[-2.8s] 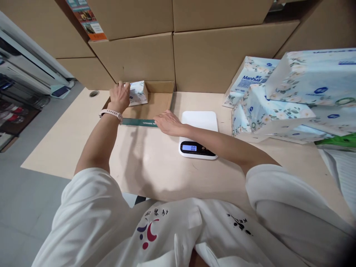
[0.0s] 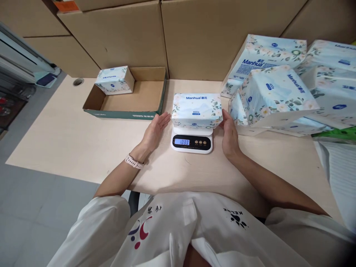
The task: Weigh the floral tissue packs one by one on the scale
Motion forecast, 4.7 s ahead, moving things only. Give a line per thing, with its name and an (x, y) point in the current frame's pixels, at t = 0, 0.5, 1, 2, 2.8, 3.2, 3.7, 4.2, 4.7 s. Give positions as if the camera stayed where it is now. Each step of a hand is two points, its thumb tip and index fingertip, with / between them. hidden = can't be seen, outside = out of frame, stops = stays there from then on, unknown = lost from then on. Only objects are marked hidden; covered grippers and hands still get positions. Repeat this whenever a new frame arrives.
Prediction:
floral tissue pack: (197, 111) (197, 111) (197, 111) (197, 111) (197, 111) (198, 109) (133, 80) (138, 93) (145, 83)
left hand: (158, 112)/(169, 111) (157, 112)/(170, 111) (158, 113)/(170, 112) (158, 112)/(170, 112) (159, 113)/(171, 112) (173, 125)/(178, 111) unknown
right hand: (228, 120)/(220, 108) (226, 120)/(217, 108) (226, 121)/(218, 108) (226, 121)/(218, 109) (228, 128)/(223, 111) (213, 130)/(213, 111) (148, 93)/(152, 74) (150, 100)/(153, 99) (149, 111)/(153, 111)

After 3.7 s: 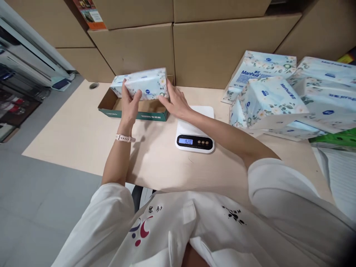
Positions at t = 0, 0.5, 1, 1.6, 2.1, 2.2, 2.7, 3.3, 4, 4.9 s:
floral tissue pack: (146, 84) (148, 96) (155, 87) (156, 92) (154, 83) stops
floral tissue pack: (271, 104) (271, 104) (271, 104) (271, 104) (271, 104) (271, 104) (272, 100) (227, 100) (199, 113) (199, 113)
right hand: (158, 95)/(162, 80) (159, 102)/(161, 102) (157, 112)/(160, 112) (156, 113)/(160, 114) (159, 116)/(158, 111) (167, 118)/(163, 106) (278, 134)/(291, 119) (240, 128)/(253, 101) (227, 129)/(225, 113) (228, 125)/(222, 115)

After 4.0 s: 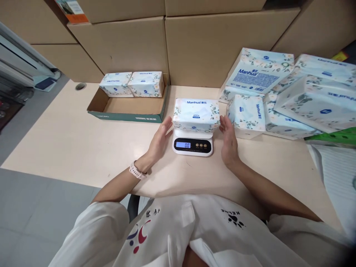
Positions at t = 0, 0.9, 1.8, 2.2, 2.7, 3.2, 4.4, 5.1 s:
floral tissue pack: (196, 115) (196, 115) (196, 115) (196, 115) (196, 115) (144, 88) (122, 101) (122, 101)
floral tissue pack: (247, 116) (247, 116) (247, 116) (247, 116) (247, 116) (247, 116) (246, 116) (247, 123)
left hand: (165, 122)/(173, 116) (161, 120)/(172, 120) (158, 121)/(169, 121) (159, 120)/(169, 122) (165, 121)/(172, 117) (134, 94)/(143, 91) (248, 83)/(243, 96) (246, 106)/(233, 120)
right hand: (226, 132)/(223, 115) (227, 128)/(219, 117) (227, 128)/(219, 117) (227, 128)/(218, 117) (223, 131)/(220, 115) (161, 117)/(165, 88) (278, 140)/(264, 140) (279, 135)/(273, 121)

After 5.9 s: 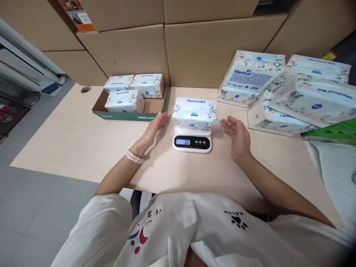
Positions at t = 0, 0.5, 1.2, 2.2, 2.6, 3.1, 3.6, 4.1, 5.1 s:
floral tissue pack: (195, 113) (195, 113) (195, 113) (195, 113) (195, 113) (195, 113) (195, 113) (191, 110) (138, 103)
left hand: (162, 109)/(169, 111) (154, 114)/(166, 115) (152, 113)/(167, 116) (153, 113)/(167, 115) (153, 113)/(167, 116) (153, 113)/(167, 116) (155, 114)/(170, 115) (165, 116)/(179, 110) (159, 109)/(159, 102)
right hand: (238, 118)/(227, 116) (237, 123)/(224, 122) (238, 124)/(224, 123) (238, 124)/(224, 123) (238, 124)/(224, 123) (239, 124)/(223, 123) (233, 128)/(221, 122) (207, 127)/(206, 109) (153, 110)/(155, 112)

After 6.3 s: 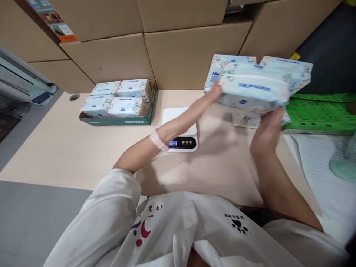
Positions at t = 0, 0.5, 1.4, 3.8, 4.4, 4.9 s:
floral tissue pack: (253, 89) (179, 113) (181, 112) (125, 68) (127, 75) (127, 75)
right hand: (247, 110)/(236, 88) (196, 121)/(192, 107) (206, 121)/(200, 112) (129, 60)/(137, 56) (247, 73)/(258, 65) unknown

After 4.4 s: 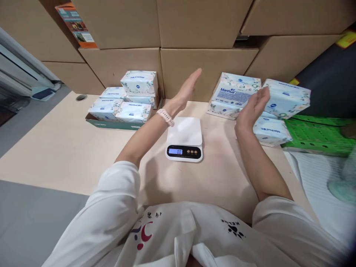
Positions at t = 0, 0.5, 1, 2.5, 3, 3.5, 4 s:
floral tissue pack: (235, 90) (238, 88) (202, 97) (186, 120) stops
left hand: (191, 75)/(199, 70) (226, 79)/(230, 78) (180, 102)/(185, 94) (153, 131)/(160, 126) stops

